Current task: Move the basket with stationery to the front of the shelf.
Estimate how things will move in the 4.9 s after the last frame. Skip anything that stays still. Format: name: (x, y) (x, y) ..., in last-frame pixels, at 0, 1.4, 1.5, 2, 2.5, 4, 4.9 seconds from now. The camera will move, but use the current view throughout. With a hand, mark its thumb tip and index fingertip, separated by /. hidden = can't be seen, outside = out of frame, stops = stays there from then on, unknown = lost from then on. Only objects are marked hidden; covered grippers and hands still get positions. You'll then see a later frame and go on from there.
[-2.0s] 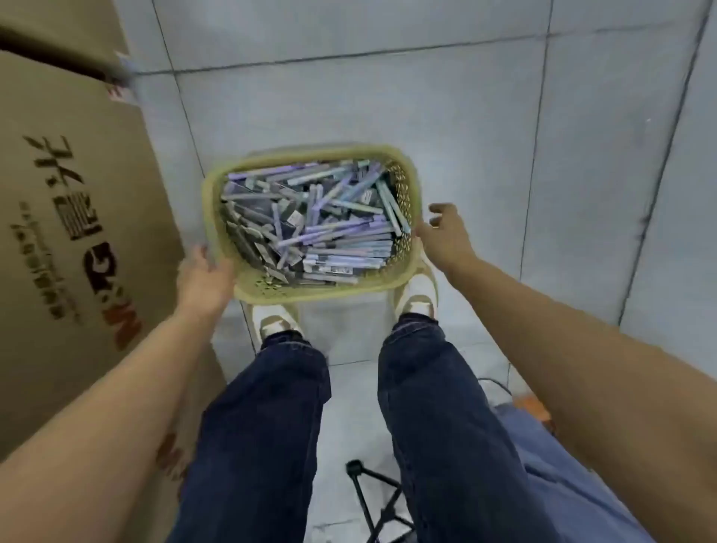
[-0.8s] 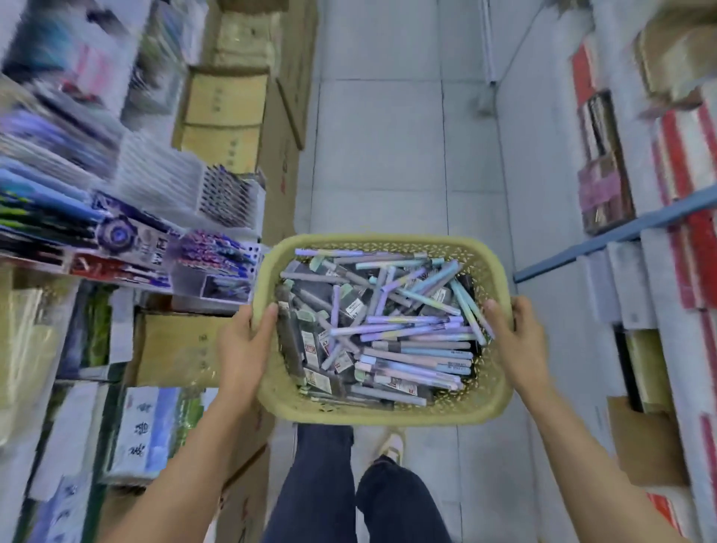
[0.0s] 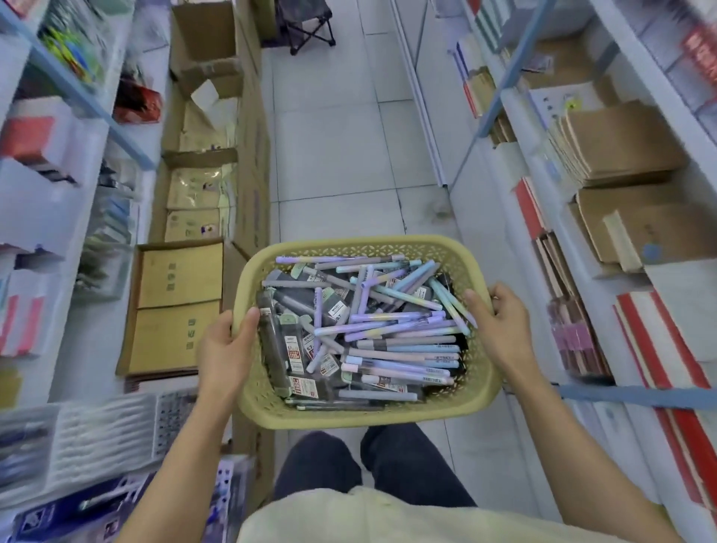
yellow plastic basket of stationery: (367, 331) outside outside outside outside outside outside
left hand: (253, 305)/(249, 335) outside outside outside outside outside outside
right hand: (466, 289)/(477, 307) outside outside outside outside outside (394, 12)/(390, 14)

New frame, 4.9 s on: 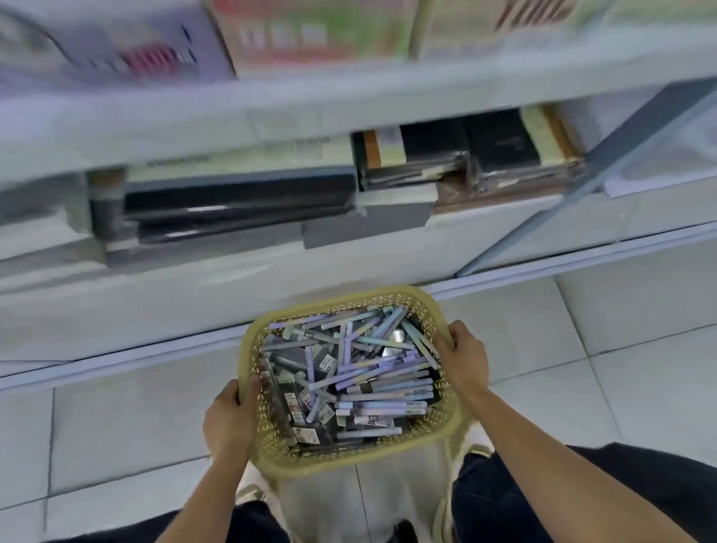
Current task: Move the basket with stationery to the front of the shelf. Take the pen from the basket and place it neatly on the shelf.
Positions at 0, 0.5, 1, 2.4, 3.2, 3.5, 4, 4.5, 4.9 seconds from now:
yellow plastic basket of stationery: (351, 381) (356, 365) (357, 365) (357, 365) (357, 365) (357, 365) (357, 365) (357, 365) hidden
bunch of pastel pens: hidden hidden hidden (329, 366) (314, 355) (329, 346) (291, 340) outside hidden
white pastel pen with green end: hidden hidden hidden hidden hidden (382, 314) (345, 265) outside hidden
lilac pen: hidden hidden hidden hidden hidden (374, 332) (319, 341) hidden hidden
blue and lilac pen: hidden hidden hidden hidden (310, 339) (324, 332) (278, 314) hidden hidden
left hand: (248, 377)/(245, 407) (275, 362)/(274, 386) (355, 370)/(356, 350) (337, 352)/(342, 369) (328, 346)/(339, 358) (357, 334)/(349, 362) (343, 310)/(326, 374) outside/(67, 11) unknown
right hand: (435, 330)/(446, 344) (423, 331)/(432, 342) (379, 373)/(380, 343) (374, 383)/(384, 363) (368, 353)/(360, 363) (364, 308)/(347, 314) (341, 263)/(320, 261) outside unknown

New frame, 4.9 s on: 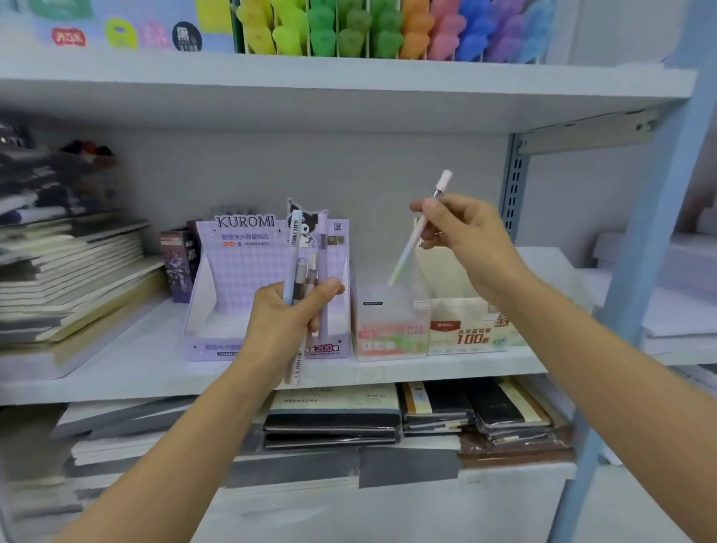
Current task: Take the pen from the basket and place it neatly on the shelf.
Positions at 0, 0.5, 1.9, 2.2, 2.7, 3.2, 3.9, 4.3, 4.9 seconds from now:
bunch of pastel pens: (300, 293) (298, 277) (303, 277) (312, 277) (308, 277) (302, 278) (301, 275) (318, 283) (326, 284)
white pastel pen with green end: (419, 228) (367, 252) (359, 269) stops
lilac pen: (323, 269) (320, 263) (326, 261) (336, 262) (393, 232) (375, 261) (371, 267) stops
pale pink pen: hidden hidden (304, 294) (313, 293) (316, 287) (312, 291) (318, 288) (352, 274) (394, 247)
blue and lilac pen: (291, 266) (291, 249) (294, 245) (305, 243) (303, 236) (301, 244) (297, 241) (319, 244) (320, 243)
left hand: (335, 280)/(329, 300) (332, 263)/(328, 284) (340, 264)/(327, 285) (350, 268)/(330, 287) (330, 257)/(346, 255) (331, 260)/(335, 275) (338, 263)/(332, 271) (352, 254)/(351, 277) (341, 246)/(344, 272)
right hand: (427, 205)/(412, 211) (369, 236)/(372, 234) (359, 237)/(359, 243) (355, 201)/(357, 203) (405, 201)/(404, 199) (381, 228)/(380, 232) (364, 216)/(365, 222) (369, 231)/(362, 225) (405, 219)/(400, 212)

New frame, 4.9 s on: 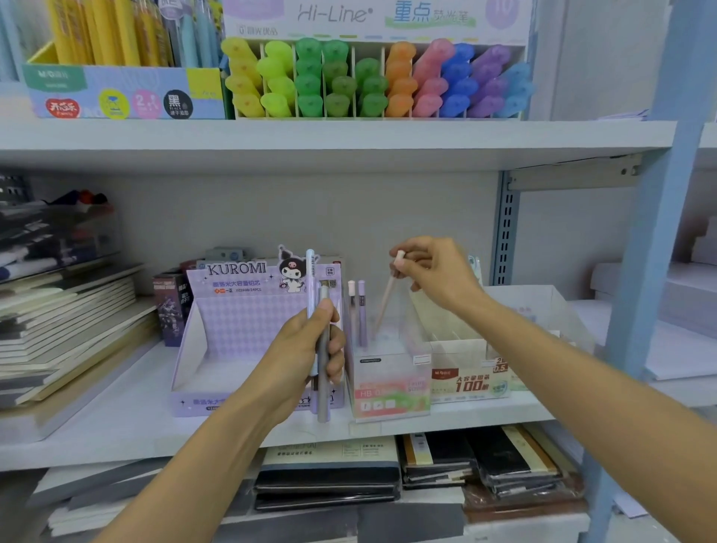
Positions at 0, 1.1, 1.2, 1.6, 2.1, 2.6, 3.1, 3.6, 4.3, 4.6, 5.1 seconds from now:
bunch of pastel pens: (318, 336) (319, 356) (309, 356) (303, 331) (325, 320) (327, 329) (326, 336) (318, 334) (332, 317) (330, 323) (331, 325)
pale pink pen: (388, 291) (375, 317) stops
blue and lilac pen: (310, 300) (339, 318) (344, 298) (336, 290) (386, 288) (387, 306) (387, 307) (387, 319) stops
gray pen: (324, 356) hidden hidden (298, 329) (325, 314) (330, 332) (332, 334) (335, 332) (407, 289) (400, 307) (396, 315)
purple and yellow pen: hidden hidden hidden hidden hidden hidden (328, 329) (320, 322) (338, 317) (335, 324) (336, 322)
purple and yellow pen: hidden hidden hidden hidden hidden hidden (319, 329) (311, 322) (326, 316) (327, 323) (325, 324)
left hand: (332, 297)/(336, 322) (357, 327)/(343, 341) (347, 322)/(335, 334) (329, 283)/(327, 286) (348, 283)/(354, 292) (347, 296)/(349, 313) (347, 306)/(356, 309) (346, 309)/(348, 307) (339, 290)/(361, 288) (341, 306)/(360, 308) (345, 318)/(363, 305)
right hand: (398, 262)/(393, 255) (357, 270)/(357, 274) (380, 256)/(378, 258) (371, 310)/(369, 313) (382, 249)/(376, 243) (388, 279)/(386, 272) (389, 270)/(386, 264) (381, 264)/(378, 258) (413, 253)/(413, 257) (398, 276)/(399, 281) (387, 284)/(395, 284)

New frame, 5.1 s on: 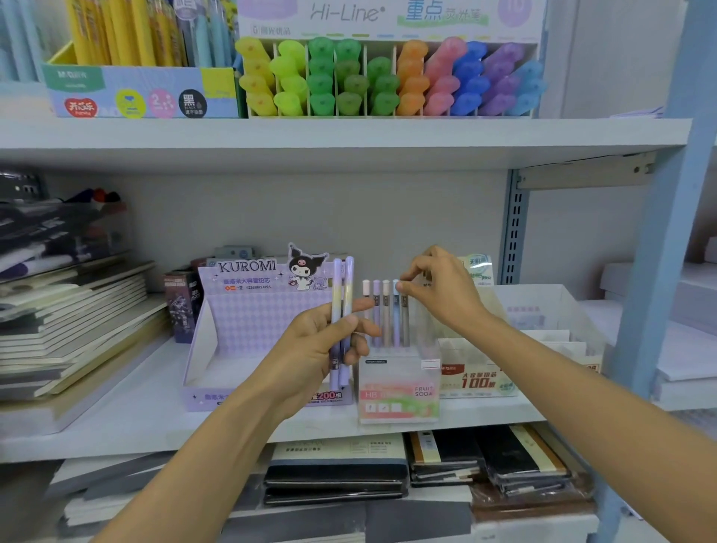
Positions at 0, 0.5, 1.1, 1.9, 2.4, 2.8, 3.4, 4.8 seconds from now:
purple and yellow pen: (346, 319) (369, 304) (365, 293) (371, 304) (365, 314) (368, 320) stops
purple and yellow pen: (335, 321) (343, 319) (297, 284) (320, 287) (328, 303) (340, 312) (353, 284) (378, 316)
left hand: (355, 315)/(372, 303) (360, 308)/(380, 310) (339, 268)/(344, 272) (320, 287)/(343, 289) (331, 306)/(350, 304) (339, 315)/(345, 316) (353, 283)/(363, 280) (368, 393)/(387, 343)
right hand: (396, 283)/(404, 282) (382, 254)/(383, 250) (384, 280)/(376, 290) (371, 280)/(373, 283) (364, 284)/(365, 276) (372, 262)/(363, 247) (393, 270)/(385, 267) (381, 297)/(379, 283)

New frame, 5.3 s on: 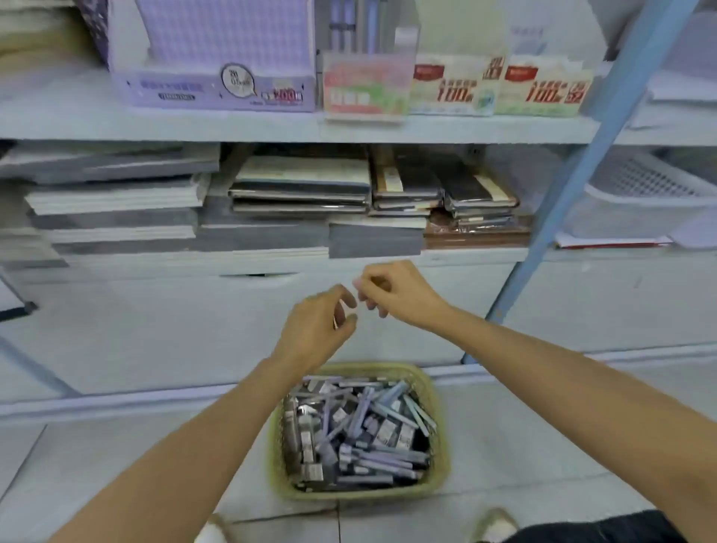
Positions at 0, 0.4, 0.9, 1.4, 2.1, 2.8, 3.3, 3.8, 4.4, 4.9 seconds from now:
handful of pastel pens: hidden hidden (372, 415) (330, 410) (316, 417) (306, 366) (286, 299) (290, 226) (285, 81) outside
purple and yellow pen: hidden hidden hidden hidden (359, 414) (373, 330) (354, 320) (338, 223) (351, 61) outside
left hand: (352, 313)/(350, 305) (351, 457)/(351, 440) (344, 418)/(342, 404) (332, 392)/(339, 395) (335, 405)/(328, 418) (323, 356)/(327, 368) (306, 298)/(310, 305) (325, 206)/(317, 225) (329, 42)/(328, 86) outside
right hand: (357, 278)/(366, 298) (384, 463)/(391, 440) (382, 430)/(388, 433) (348, 408)/(356, 424) (357, 400)/(361, 399) (373, 317)/(365, 319) (364, 326)/(355, 322) (329, 253)/(343, 244) outside outside

